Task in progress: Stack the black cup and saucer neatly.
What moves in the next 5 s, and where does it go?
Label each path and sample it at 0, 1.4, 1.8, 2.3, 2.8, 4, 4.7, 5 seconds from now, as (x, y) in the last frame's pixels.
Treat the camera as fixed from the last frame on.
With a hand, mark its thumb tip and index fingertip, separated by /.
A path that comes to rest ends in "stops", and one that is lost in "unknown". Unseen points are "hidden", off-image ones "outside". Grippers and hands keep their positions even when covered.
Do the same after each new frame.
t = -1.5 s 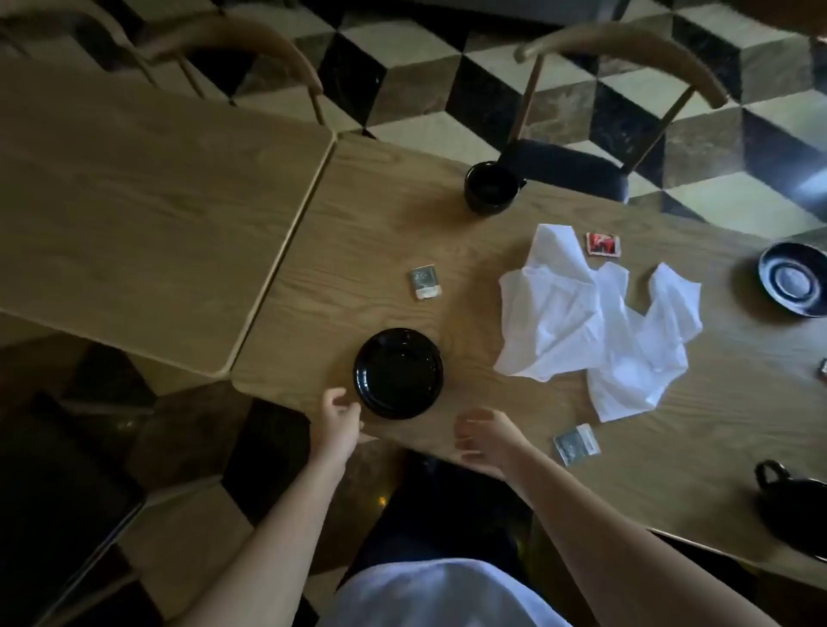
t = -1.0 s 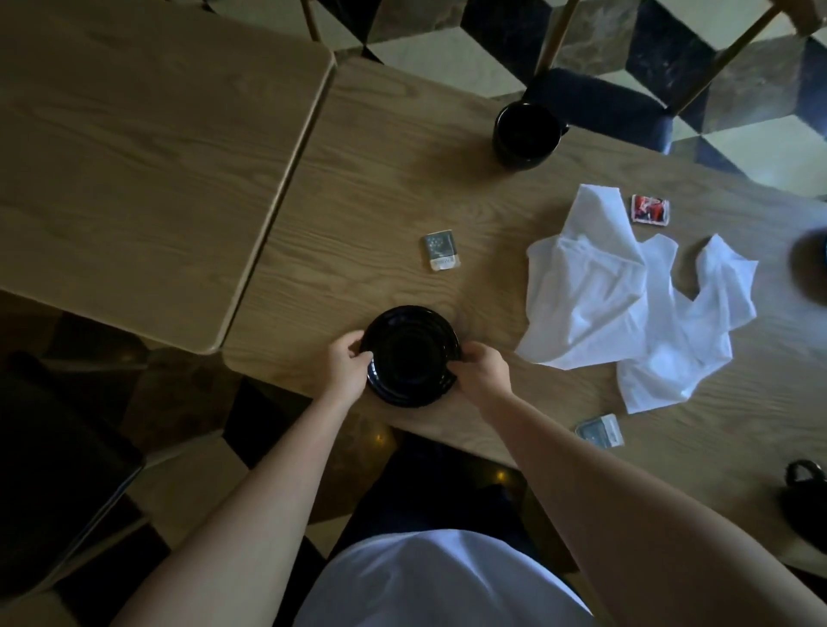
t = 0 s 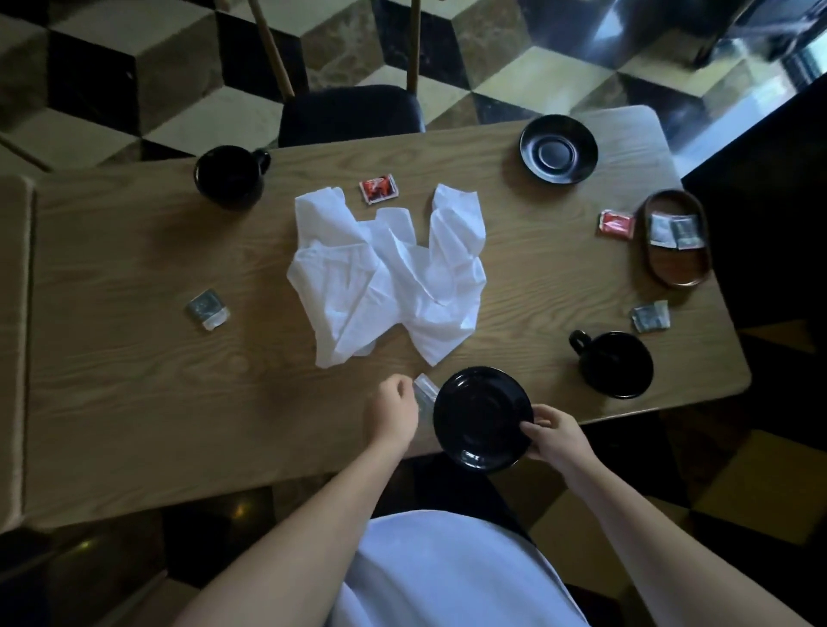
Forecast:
glossy black saucer: (483, 418) (414, 411) (406, 406) stops
black saucer with center ring: (558, 150) (558, 150) (558, 150) (558, 162) (520, 145) (392, 167) (387, 168) (386, 162)
gray-green sachet: (425, 390) (309, 398) stops
red and black sachet: (377, 190) (377, 190) (377, 190) (377, 190) (387, 192) (481, 166) stops
left hand: (411, 383)/(417, 397) (371, 417)/(362, 409) (394, 348)/(389, 361) (506, 153)/(501, 153) (381, 189)/(378, 183) (352, 166)/(349, 169) (347, 170)/(345, 172) (363, 148)/(357, 154)
right hand: (523, 426)/(514, 417) (453, 413)/(447, 400) (468, 372)/(470, 368) (565, 169)/(568, 180) (537, 161)/(541, 160) (424, 169)/(420, 170) (414, 175)/(418, 185) (464, 155)/(455, 176)

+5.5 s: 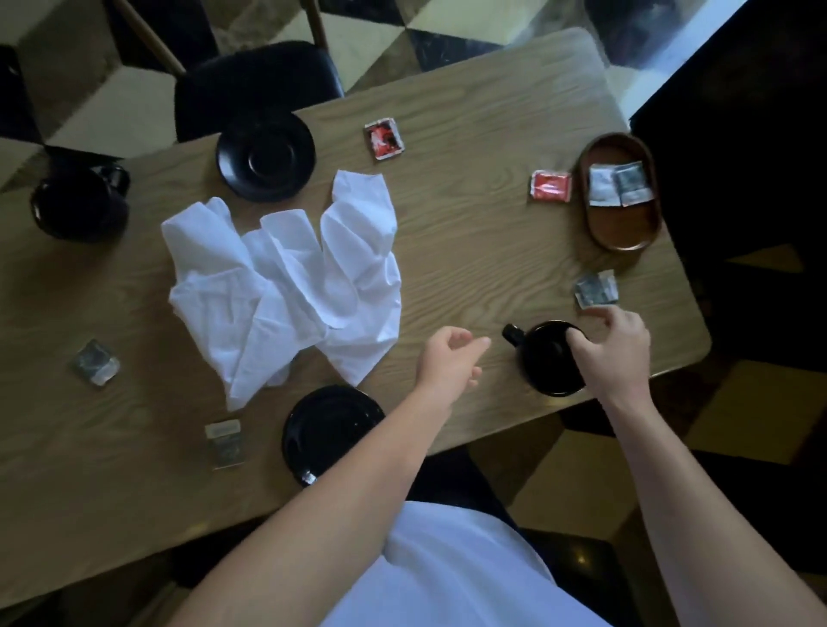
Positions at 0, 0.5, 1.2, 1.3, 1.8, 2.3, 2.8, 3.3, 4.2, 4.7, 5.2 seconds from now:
black cup: (554, 358) (542, 358) (371, 412) (360, 419) (349, 426) (352, 434) (346, 438) (350, 439) (358, 436) stops
black cup: (76, 203) (76, 203) (76, 203) (76, 203) (76, 203) (76, 203) (76, 203) (76, 203) (86, 202) (129, 150) (259, 125)
left hand: (485, 340)/(474, 338) (532, 378)/(525, 357) (332, 431)/(309, 431) (322, 438)/(308, 429) (304, 446)/(289, 434) (309, 453)/(297, 445) (306, 457)/(298, 447) (310, 444)/(303, 432) (73, 218)/(56, 231) (109, 171)/(102, 150) (235, 140)/(237, 136)
right hand: (572, 329)/(584, 313) (579, 345)/(561, 333) (400, 406)/(386, 409) (388, 412)/(375, 419) (369, 420)/(358, 417) (374, 429)/(363, 422) (366, 433)/(362, 427) (367, 437)/(372, 438) (103, 192)/(119, 189) (141, 137)/(156, 117) (286, 128)/(280, 122)

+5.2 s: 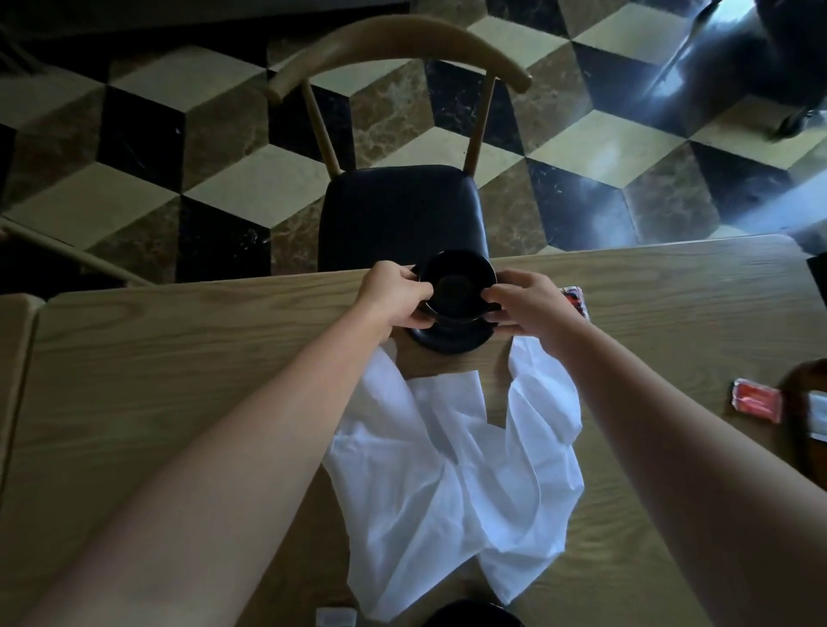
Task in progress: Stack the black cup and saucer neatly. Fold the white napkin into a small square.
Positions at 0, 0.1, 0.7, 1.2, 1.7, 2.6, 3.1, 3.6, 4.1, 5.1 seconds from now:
white cloth napkin: (510, 472) (510, 472) (510, 472) (510, 472) (510, 472) (515, 475) (555, 532) outside outside outside
left hand: (430, 296)/(435, 293) (430, 298)/(433, 296) (427, 305)/(429, 300) (440, 302)/(429, 299) (437, 352)/(430, 348) (537, 529)/(556, 571) outside outside unknown
right hand: (485, 295)/(476, 283) (485, 297)/(477, 288) (481, 301)/(473, 289) (482, 300)/(479, 291) (501, 335)/(518, 323) (563, 533)/(581, 539) (663, 482)/(646, 487) unknown

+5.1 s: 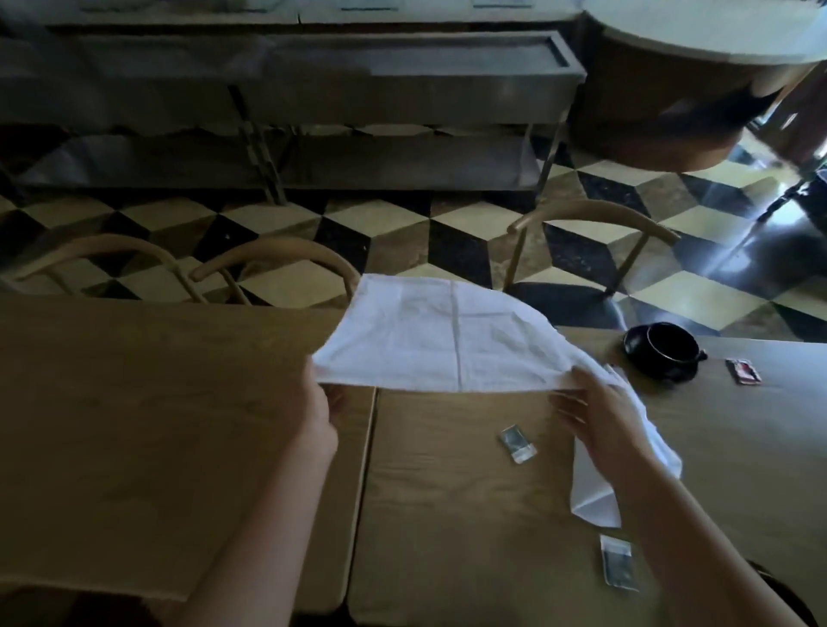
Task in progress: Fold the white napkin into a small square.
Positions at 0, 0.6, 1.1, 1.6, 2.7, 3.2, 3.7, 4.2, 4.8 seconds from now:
white cloth napkin: (455, 339) (441, 453) (436, 446) (444, 402) (440, 396) (439, 404) (441, 403) (443, 410) (448, 418)
left hand: (311, 353)/(333, 359) (322, 543)/(323, 550) (321, 491)/(315, 481) (340, 366)/(336, 369) (435, 425)/(433, 431) (346, 430)/(353, 443) (483, 444)/(490, 449) (415, 414)/(427, 412) (406, 394)/(415, 391)
right hand: (573, 367)/(566, 367) (528, 558)/(532, 570) (544, 509)/(559, 500) (541, 383)/(544, 390) (437, 433)/(430, 431) (529, 445)/(526, 451) (497, 374)/(496, 358) (495, 380)/(500, 392) (495, 406)/(488, 411)

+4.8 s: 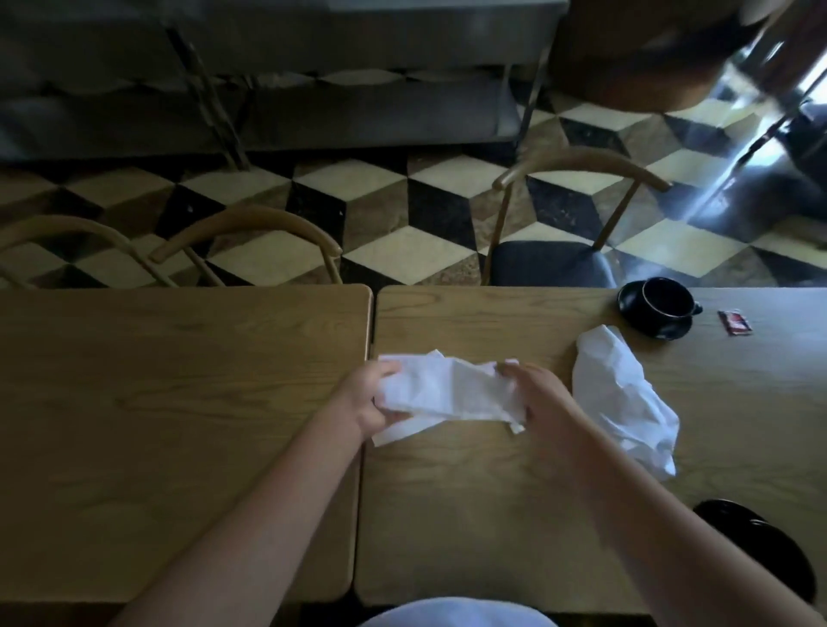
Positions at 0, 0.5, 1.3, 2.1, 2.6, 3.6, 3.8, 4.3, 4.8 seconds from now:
white cloth napkin: (448, 390) (439, 249) (431, 412) (429, 360) (430, 354) (430, 360) (433, 365) (444, 471) (440, 433)
left hand: (402, 369)/(411, 365) (371, 233)/(378, 230) (376, 502)/(375, 485) (380, 322)/(378, 321) (409, 357)/(411, 354) (389, 403)/(385, 413) (389, 405)/(386, 408) (393, 531)/(380, 524) (389, 423)/(388, 433)
right hand: (497, 374)/(491, 381) (515, 223)/(497, 232) (505, 494)/(506, 485) (469, 321)/(474, 331) (455, 352)/(452, 351) (476, 392)/(488, 405) (482, 395)/(483, 402) (503, 516)/(509, 529) (492, 421)/(493, 431)

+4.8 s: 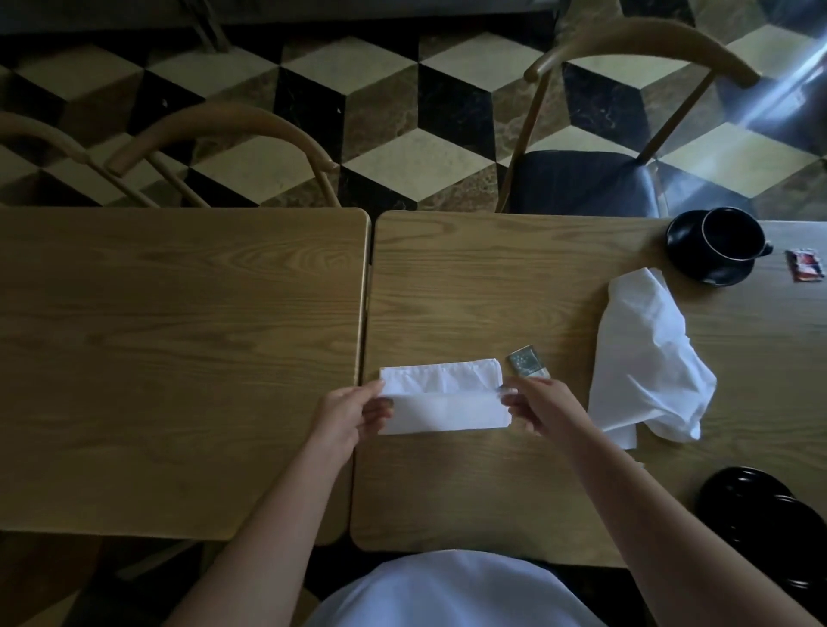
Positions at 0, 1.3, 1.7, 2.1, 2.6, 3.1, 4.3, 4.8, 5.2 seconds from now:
white cloth napkin: (442, 397) (439, 394) (440, 398) (408, 386) (462, 415) (473, 400) (469, 387) (464, 389) (527, 457)
left hand: (386, 384)/(384, 393) (400, 413)/(391, 416) (455, 447)/(466, 450) (464, 428)/(449, 415) (439, 458)/(444, 459) (449, 413)/(455, 420) (459, 392)/(455, 366) (441, 388)/(426, 375) (511, 480)/(509, 459)
right hand: (502, 385)/(502, 395) (479, 427)/(473, 416) (469, 382)/(466, 362) (442, 388)/(445, 379) (473, 458)/(473, 464) (504, 414)/(500, 417) (483, 407)/(480, 373) (486, 402)/(509, 376) (536, 483)/(531, 477)

